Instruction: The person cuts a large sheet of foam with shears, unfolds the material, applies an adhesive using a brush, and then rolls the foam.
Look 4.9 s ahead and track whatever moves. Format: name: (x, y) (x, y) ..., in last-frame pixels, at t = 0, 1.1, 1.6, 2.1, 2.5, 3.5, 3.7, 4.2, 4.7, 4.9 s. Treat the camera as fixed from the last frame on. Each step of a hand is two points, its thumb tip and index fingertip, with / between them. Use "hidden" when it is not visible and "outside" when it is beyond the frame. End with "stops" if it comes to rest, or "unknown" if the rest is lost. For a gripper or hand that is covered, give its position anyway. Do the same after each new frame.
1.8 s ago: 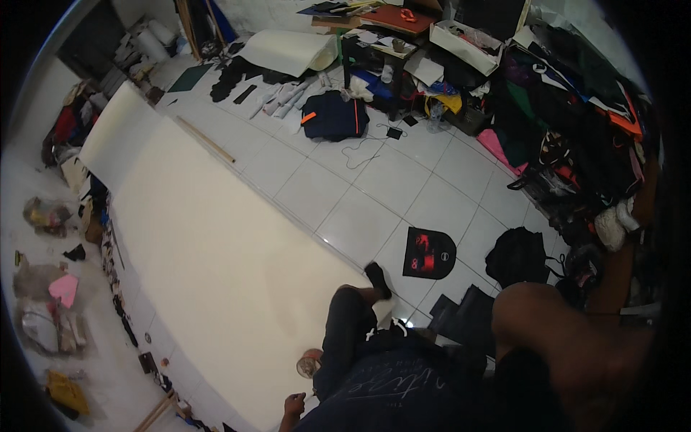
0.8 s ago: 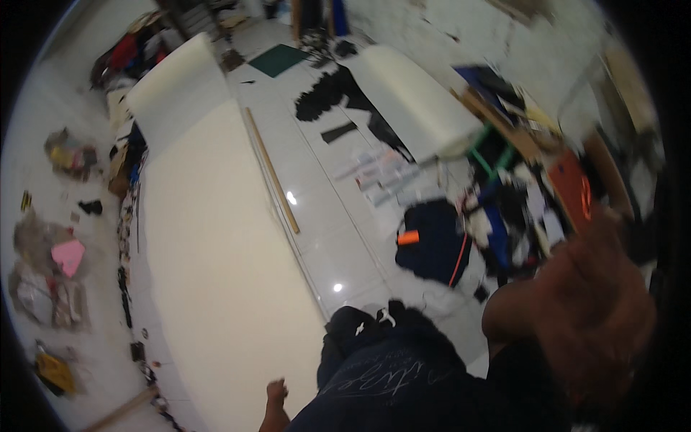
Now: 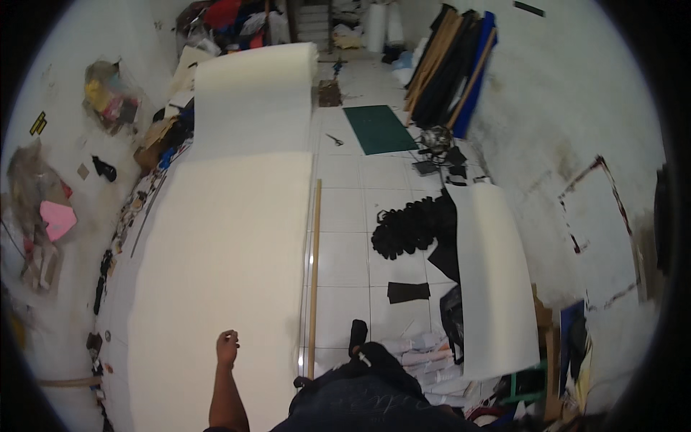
large cream foam sheet: (232, 235) (232, 235) (232, 235) (232, 235) (232, 235) (232, 235) (232, 235) (275, 170) (262, 188) (259, 191)
left hand: (239, 334)/(239, 334) (294, 179)/(291, 185) (313, 147)/(313, 152) (356, 116)/(356, 121) (362, 119)/(364, 123) (306, 149)/(301, 153) (307, 149)/(300, 152) (301, 196)/(298, 202) (306, 207)/(308, 215) (304, 205)/(306, 210)
right hand: (429, 405)/(429, 404) (398, 173)/(401, 177) (362, 109)/(364, 112) (355, 95)/(356, 98) (343, 112)/(347, 114) (292, 140)/(292, 142) (292, 154)/(292, 157) (303, 122)/(303, 119) (309, 138)/(313, 139) (306, 137)/(307, 140)

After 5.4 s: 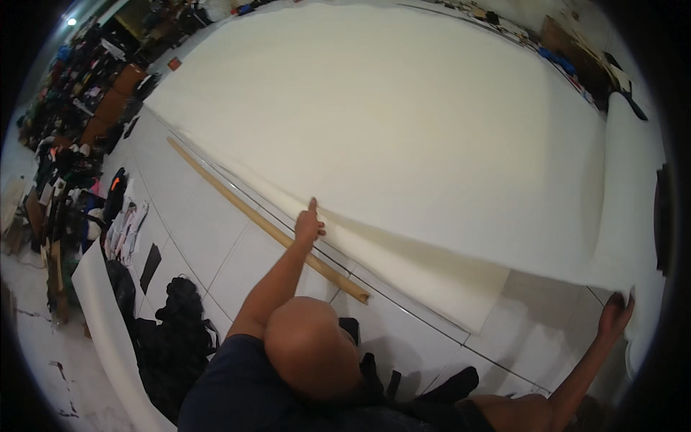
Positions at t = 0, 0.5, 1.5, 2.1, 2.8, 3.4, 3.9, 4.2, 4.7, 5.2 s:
large cream foam sheet: (416, 119) (452, 157) (435, 182) (434, 143) (401, 131) (423, 128) (464, 199) (469, 197) (389, 110) (389, 110)
long cardboard tube: (252, 214) (252, 214) (252, 214) (252, 214) (252, 214) (252, 214) (252, 214) (252, 214) (252, 214) (238, 214)
left hand: (312, 199)/(317, 215) (285, 164)/(284, 175) (303, 217)/(298, 224) (291, 216)/(287, 220) (307, 220)/(306, 228) (312, 216)/(293, 214) (336, 229)/(322, 205) (334, 234)/(322, 208) (307, 223)/(288, 212) (280, 236)/(270, 239)
right hand: (629, 290)/(626, 283) (629, 314)/(625, 306) (537, 350)/(530, 355) (534, 344)/(526, 343) (540, 347)/(532, 347) (534, 356)/(528, 354) (529, 348)/(528, 356) (524, 351)/(520, 361) (529, 335)/(538, 335) (344, 304)/(350, 276)

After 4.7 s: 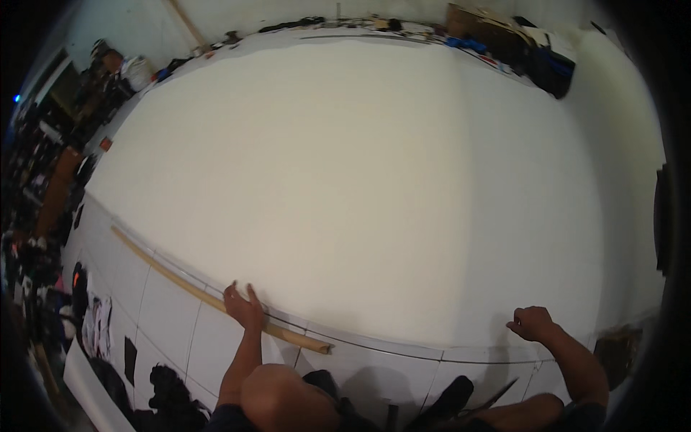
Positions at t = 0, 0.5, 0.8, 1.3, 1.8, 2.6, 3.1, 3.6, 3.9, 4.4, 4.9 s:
long cardboard tube: (198, 293) (189, 296) (195, 238) (227, 185) (356, 138) (462, 153) (282, 179) (183, 289) (176, 300) (188, 302) (188, 302)
left hand: (252, 292)/(232, 286) (231, 310)/(224, 314) (230, 261)/(215, 257) (246, 259)/(222, 255) (245, 258)/(222, 254) (267, 277)/(242, 270) (271, 276)/(245, 268) (222, 363)/(208, 362) (227, 372)/(210, 371) (224, 372)/(208, 371) (206, 342)/(194, 340)
right hand: (506, 327)/(517, 323) (306, 361)/(304, 333) (324, 292)/(326, 272) (309, 229)/(301, 209) (421, 237)/(428, 215) (483, 288)/(499, 274) (366, 272)/(364, 249) (275, 330)/(263, 312) (276, 349)/(265, 332) (356, 309)/(359, 295) (421, 312)/(422, 289)

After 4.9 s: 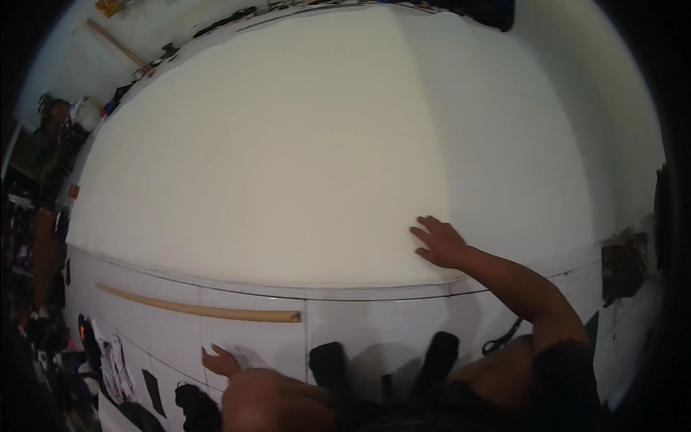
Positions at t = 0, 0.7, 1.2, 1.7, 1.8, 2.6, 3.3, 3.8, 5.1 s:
black shears: (504, 337) (504, 337) (507, 335) (504, 334) (494, 328) (454, 297) (451, 291) (455, 271) (452, 192)
left hand: (215, 343)/(202, 345) (390, 280)/(390, 249) (398, 284)/(405, 262) (431, 283)/(438, 262) (432, 282)/(437, 263) (434, 284)/(440, 266) (430, 284)/(440, 270) (426, 287)/(439, 271) (422, 301)/(437, 273)
right hand: (418, 251)/(413, 228) (490, 237)/(495, 232) (484, 348)/(495, 351) (478, 351)/(488, 353) (475, 352)/(479, 350) (446, 330)/(447, 333) (440, 320)/(444, 327) (442, 291)/(447, 304) (440, 204)/(442, 227)

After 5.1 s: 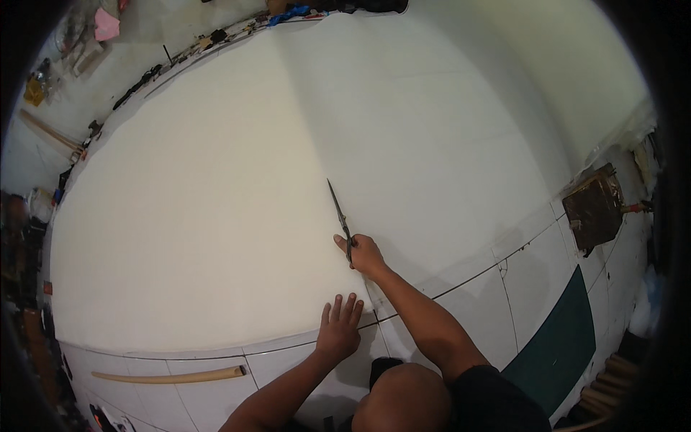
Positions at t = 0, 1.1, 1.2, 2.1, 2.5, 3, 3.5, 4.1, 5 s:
black shears: (342, 220) (324, 169) (324, 165) (319, 144) (323, 142) (319, 145) (322, 158) (314, 137) (299, 99)
left hand: (354, 332)/(359, 302) (356, 336)/(361, 309) (356, 336)/(362, 309) (357, 279)/(345, 257) (314, 179)/(289, 166) (312, 190)/(289, 175) (316, 208)/(292, 194) stops
right hand: (335, 235)/(350, 255) (315, 175)/(330, 195) (315, 170)/(330, 192) (316, 147)/(326, 163) (321, 145)/(329, 161) (317, 153)/(325, 169) (320, 170)/(326, 180) (308, 147)/(320, 159) (292, 104)/(305, 121)

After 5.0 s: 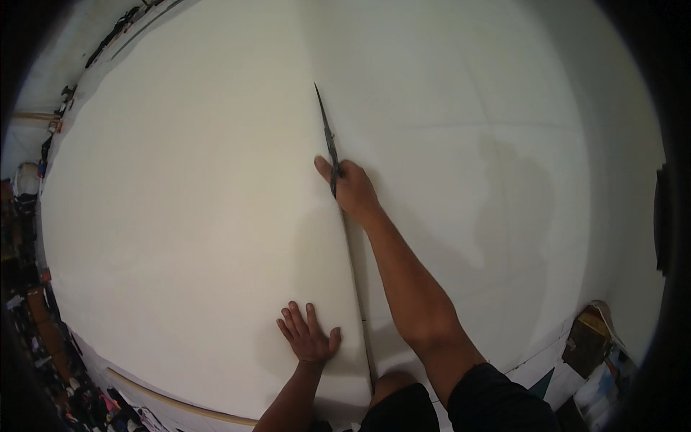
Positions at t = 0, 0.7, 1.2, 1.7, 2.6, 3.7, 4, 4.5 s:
black shears: (329, 138) (320, 93) (322, 94) (315, 79) (302, 21) outside outside outside
left hand: (335, 327)/(306, 306) (325, 317)/(296, 298) (289, 114)/(262, 98) (288, 123)/(265, 103) (289, 135)/(265, 116) (294, 143)/(268, 130) (296, 150)/(270, 136) (299, 154)/(274, 139)
right hand: (316, 158)/(335, 183) (307, 114)/(325, 137) (309, 115)/(328, 139) (303, 99)/(322, 124) (290, 31)/(308, 55) outside/(292, 3) outside outside

